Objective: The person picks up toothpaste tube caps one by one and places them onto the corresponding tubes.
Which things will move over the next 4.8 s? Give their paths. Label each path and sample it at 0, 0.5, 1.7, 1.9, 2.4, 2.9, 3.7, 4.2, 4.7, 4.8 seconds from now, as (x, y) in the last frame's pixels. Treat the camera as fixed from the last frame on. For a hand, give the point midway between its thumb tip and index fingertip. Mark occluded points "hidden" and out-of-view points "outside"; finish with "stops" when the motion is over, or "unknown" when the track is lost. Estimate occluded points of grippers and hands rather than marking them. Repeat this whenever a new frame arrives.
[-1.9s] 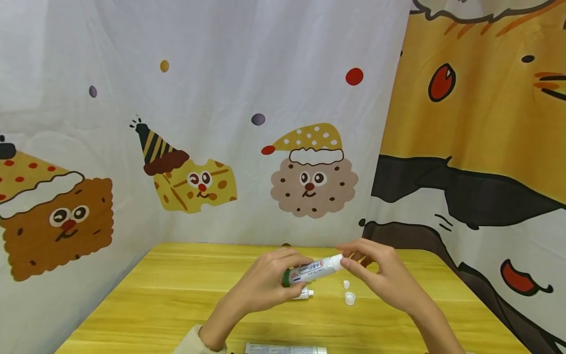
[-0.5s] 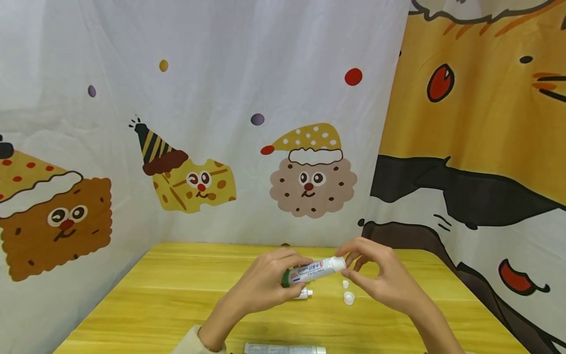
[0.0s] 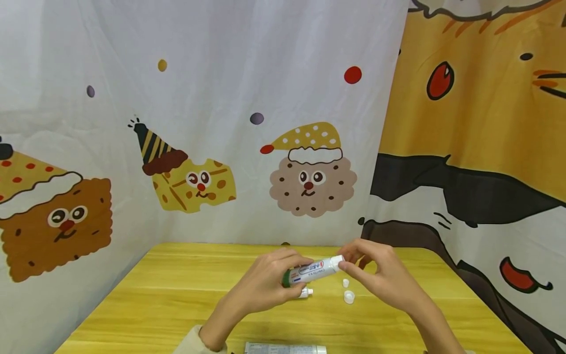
green and white toothpaste tube: (308, 272) (307, 272) (306, 271) (306, 272) (307, 272) (307, 272) (306, 271) (294, 280) (287, 312) (287, 314)
large white toothpaste cap: (339, 263) (339, 263) (338, 261) (338, 262) (339, 262) (340, 262) (337, 259) (320, 271) (317, 310) (317, 313)
left hand: (312, 278) (312, 277) (310, 276) (312, 277) (312, 277) (312, 277) (314, 276) (299, 286) (294, 316) (293, 318)
right hand: (342, 264) (341, 264) (339, 265) (341, 267) (340, 264) (339, 264) (339, 263) (344, 254) (348, 254) (349, 254)

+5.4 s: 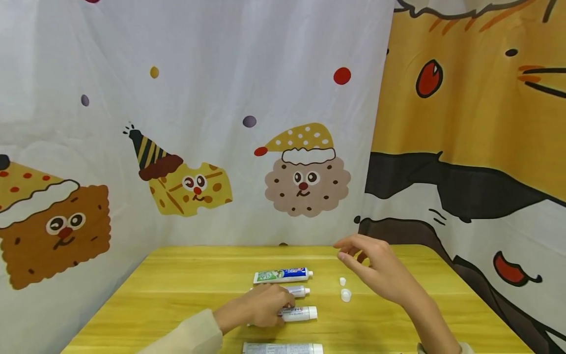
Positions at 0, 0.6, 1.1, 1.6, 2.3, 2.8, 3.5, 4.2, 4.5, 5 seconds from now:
silver-white toothpaste tube: (294, 292) (294, 292) (294, 292) (285, 293) (285, 292) (287, 281) (292, 272) (299, 275) stops
wide white toothpaste cap: (346, 295) (346, 295) (346, 295) (344, 292) (343, 288) (338, 267) (338, 253) (336, 250) (331, 256) (327, 260)
left hand: (291, 320) (294, 305) (292, 290) (290, 297) (287, 298) (297, 284) (302, 276) (309, 280) stops
right hand: (339, 254) (336, 256) (332, 260) (341, 294) (342, 292) (334, 269) (335, 257) (338, 251) (335, 257) (330, 261)

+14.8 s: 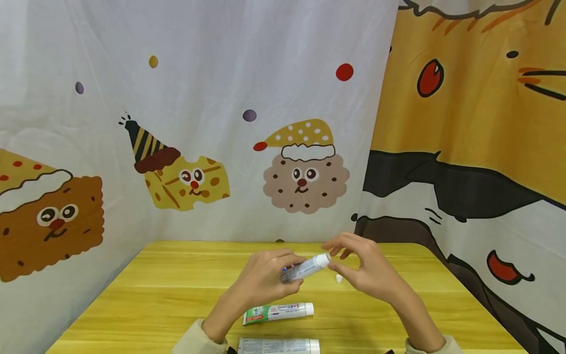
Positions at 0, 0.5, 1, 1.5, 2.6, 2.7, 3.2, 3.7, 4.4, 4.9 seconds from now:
silver-white toothpaste tube: (298, 271) (298, 271) (297, 271) (298, 271) (291, 272) (289, 274) (286, 290) (279, 291) stops
wide white toothpaste cap: (325, 260) (323, 260) (325, 260) (325, 260) (315, 266) (313, 270) (309, 290) stops
left hand: (305, 274) (305, 274) (305, 273) (308, 274) (298, 276) (296, 278) (288, 294) (293, 290) (285, 267) (288, 276)
right hand: (326, 259) (325, 260) (324, 263) (325, 264) (333, 254) (333, 255) (336, 256) (335, 256) (329, 273) (341, 287)

